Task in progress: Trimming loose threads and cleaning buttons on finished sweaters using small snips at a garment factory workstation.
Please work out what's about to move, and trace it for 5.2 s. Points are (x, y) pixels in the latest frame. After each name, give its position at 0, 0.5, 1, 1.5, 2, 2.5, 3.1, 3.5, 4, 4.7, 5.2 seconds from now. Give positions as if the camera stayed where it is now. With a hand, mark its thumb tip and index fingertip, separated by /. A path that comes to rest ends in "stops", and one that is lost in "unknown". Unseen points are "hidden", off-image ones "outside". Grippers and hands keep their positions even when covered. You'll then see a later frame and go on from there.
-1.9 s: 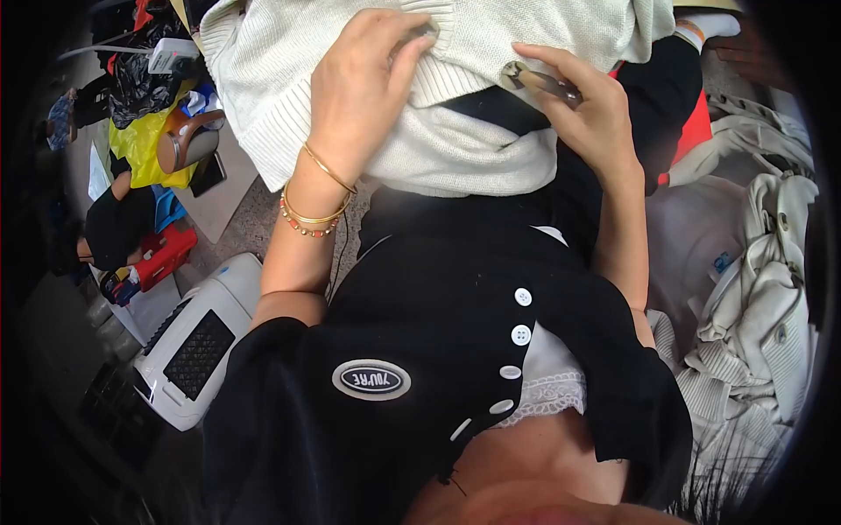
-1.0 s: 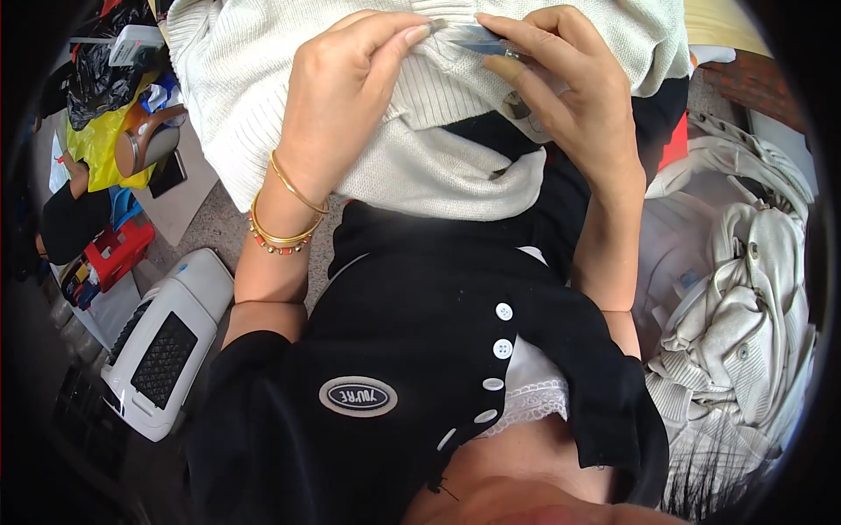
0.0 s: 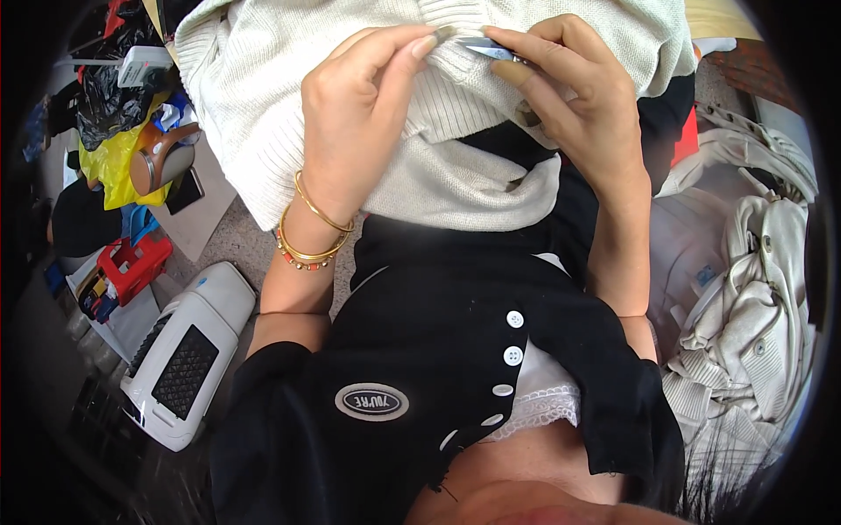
cream knit button-up cardigan: (436, 110) (437, 109) (436, 109) (437, 108) (430, 102) (430, 101) (425, 104) (427, 104) (414, 94) (446, 116) (444, 112)
small metal thread snips: (505, 54) (501, 49) (502, 49) (507, 52) (507, 47) (507, 44) (496, 39) (493, 38) (605, 82) (564, 81) (542, 76)
left hand: (422, 46)/(429, 36) (422, 45)/(428, 30) (417, 45)/(425, 28) (417, 43)/(424, 24) (410, 44)/(417, 23) (403, 37)/(411, 19) (413, 40)/(417, 27) (413, 41)/(420, 29) outside (454, 81)/(459, 54) (444, 62)/(444, 54)
right hand: (504, 71)/(485, 31) (502, 64)/(495, 25) (494, 65)/(485, 23) (498, 69)/(489, 26) (502, 54)/(494, 24) (499, 61)/(491, 22) (499, 58)/(484, 20) (494, 53)/(486, 17) (582, 99)/(592, 42) (554, 99)/(552, 49) (534, 93)/(535, 49)

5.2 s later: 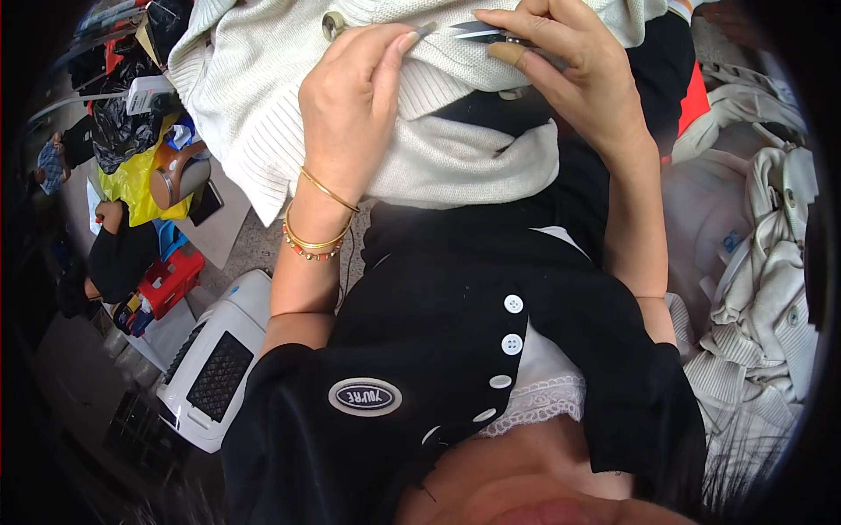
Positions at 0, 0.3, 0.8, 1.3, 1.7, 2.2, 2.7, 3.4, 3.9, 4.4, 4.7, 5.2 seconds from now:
cream knit button-up cardigan: (418, 89) (416, 90) (421, 91) (419, 94) (421, 95) (423, 95) (428, 93) (424, 93) (425, 91) (410, 75) (383, 57) (452, 1)
small metal thread snips: (502, 35) (486, 27) (487, 26) (480, 30) (479, 30) (476, 34) (465, 35) (466, 36) (466, 36) (584, 10) outside outside
left hand: (407, 42)/(408, 36) (406, 40)/(408, 26) (411, 40)/(414, 23) (411, 43)/(413, 31) (413, 43)/(415, 26) (415, 41)/(419, 27) (419, 37)/(421, 23) (413, 41)/(415, 27) (417, 39)/(416, 24) (348, 10)/outside outside (481, 60)/(502, 35)
right hand: (500, 55)/(487, 10) (488, 47)/(479, 7) (487, 41)/(474, 7) (483, 48)/(463, 10) (485, 48)/(459, 11) (485, 52)/(462, 13) (459, 31)/(439, 6) (485, 44)/(469, 18) (459, 31)/(452, 13) (564, 27)/outside outside outside

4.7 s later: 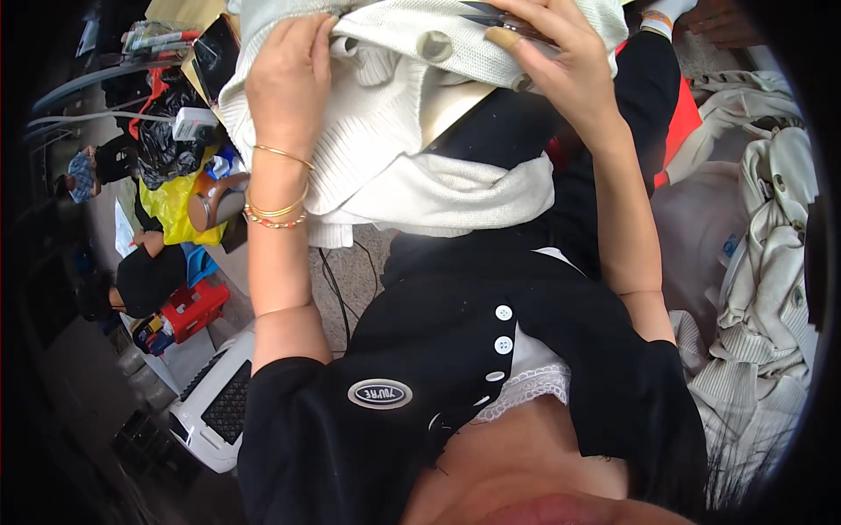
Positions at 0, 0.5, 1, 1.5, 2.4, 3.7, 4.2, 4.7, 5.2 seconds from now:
cream knit button-up cardigan: (394, 105) (439, 59) (459, 106) (448, 111) (446, 116) (454, 119) (454, 119) (407, 117) (411, 131)
small metal thread snips: (510, 21) (518, 34) (519, 50) (519, 66) (505, 72) (509, 76) (519, 75) (550, 69) (508, 62)
left hand: (329, 24)/(325, 20) (465, 104)/(477, 82) (457, 84)/(454, 63) (448, 84)/(447, 65) (438, 78)/(438, 69) (452, 82)/(452, 73) (449, 85)/(452, 73) (255, 63)/(253, 51) (377, 91)/(377, 56)
right hand: (495, 38)/(488, 2) (478, 30)/(474, 1) (485, 37)/(479, 6) (508, 78)/(499, 41) (502, 85)/(488, 52) (505, 91)/(491, 56) (515, 88)/(505, 53) (535, 84)/(522, 44) (496, 76)/(486, 45)

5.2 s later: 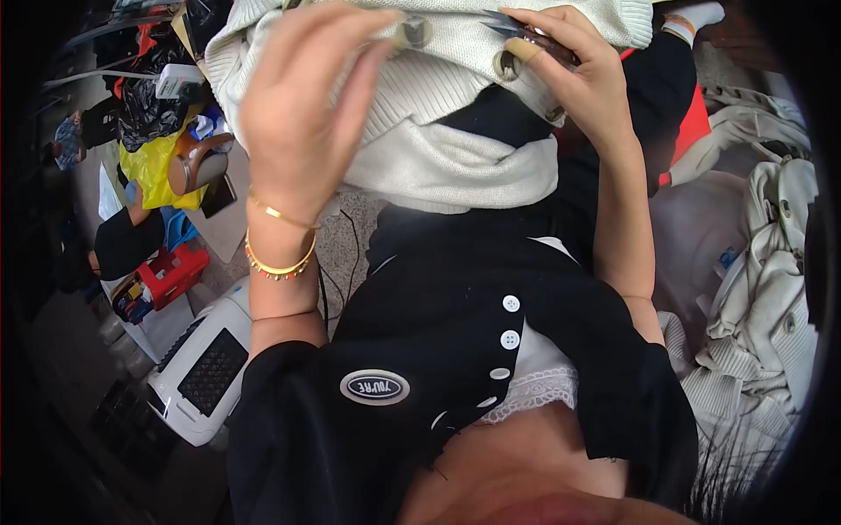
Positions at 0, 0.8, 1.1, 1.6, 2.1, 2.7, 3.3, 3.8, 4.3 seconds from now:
small metal thread snips: (531, 37) (481, 31) (472, 29) (475, 34) (469, 35) (462, 32) (472, 37) stops
left hand: (382, 48)/(388, 8) (391, 29)/(396, 19) (395, 29)/(398, 20) (406, 37)/(402, 28) (400, 43)/(397, 32) stops
right hand: (515, 49)/(508, 16) (479, 50)/(451, 9) (470, 48)/(443, 8) (469, 50)/(454, 12) (466, 49)/(458, 15) (457, 40)/(451, 0) (471, 54)/(459, 19) (468, 50)/(455, 13) (469, 53)/(450, 12)

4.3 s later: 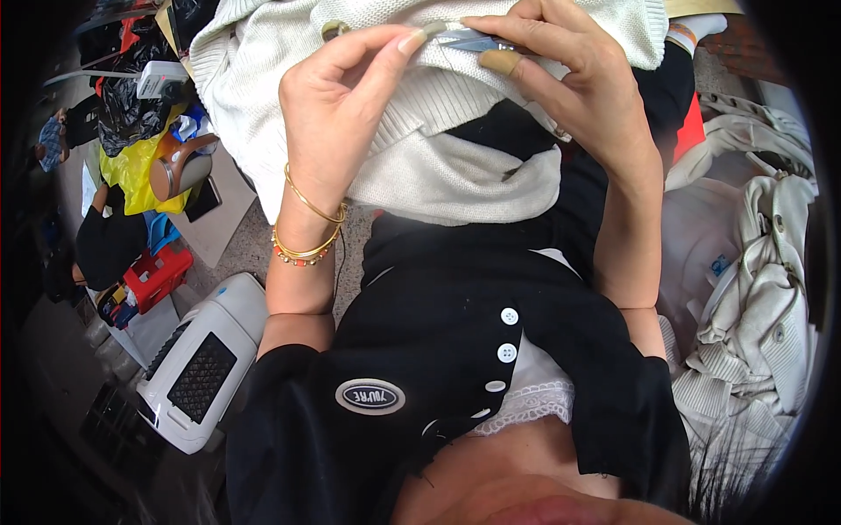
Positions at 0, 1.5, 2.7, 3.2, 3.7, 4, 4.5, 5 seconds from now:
cream knit button-up cardigan: (423, 102) (441, 98) (440, 103) (441, 102) (443, 106) stops
small metal thread snips: (494, 45) (533, 19) (527, 23) (529, 25) (525, 30) (523, 32) (526, 36) (513, 38)
left hand: (410, 47)/(413, 32) (432, 38)/(440, 15) (429, 44)/(436, 20) (428, 44)/(435, 21) stops
right hand: (492, 63)/(475, 17) (533, 47)/(517, 0) (544, 47)/(515, 6) (548, 47)/(516, 5) (538, 54)/(508, 9) (537, 54)/(506, 14) (534, 56)/(507, 10) (521, 56)/(497, 13)

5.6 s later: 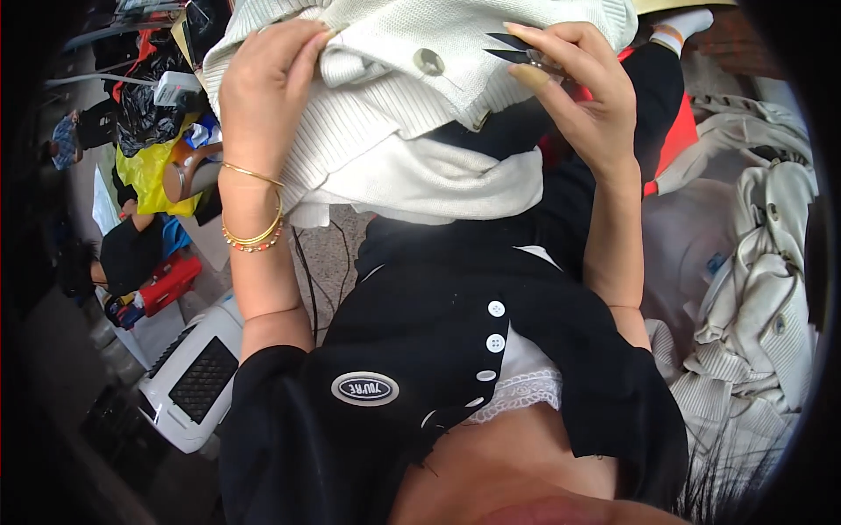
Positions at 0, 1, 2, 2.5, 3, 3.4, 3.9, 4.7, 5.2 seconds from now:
cream knit button-up cardigan: (401, 105) (408, 118) (412, 118) (411, 121) (408, 117) (405, 120) (406, 120) (417, 78) (430, 60)
small metal thread snips: (534, 56) (478, 84) (489, 72) (493, 77) (488, 79) (470, 71) (465, 72) (562, 99) (578, 116)
left hand: (319, 41)/(318, 26) (411, 94)/(402, 84) (411, 85)/(409, 59) (412, 84)/(420, 65) (404, 72)/(404, 64) (404, 72)/(405, 63) (408, 74)/(408, 67) (466, 134)/(485, 109) (456, 127)/(470, 110)
right hand: (519, 73)/(512, 28) (475, 100)/(463, 55) (475, 84)/(471, 49) (480, 92)/(473, 51) (479, 96)/(462, 57) (470, 88)/(450, 47) (462, 85)/(445, 50) (543, 109)/(544, 79) (553, 119)/(555, 90)

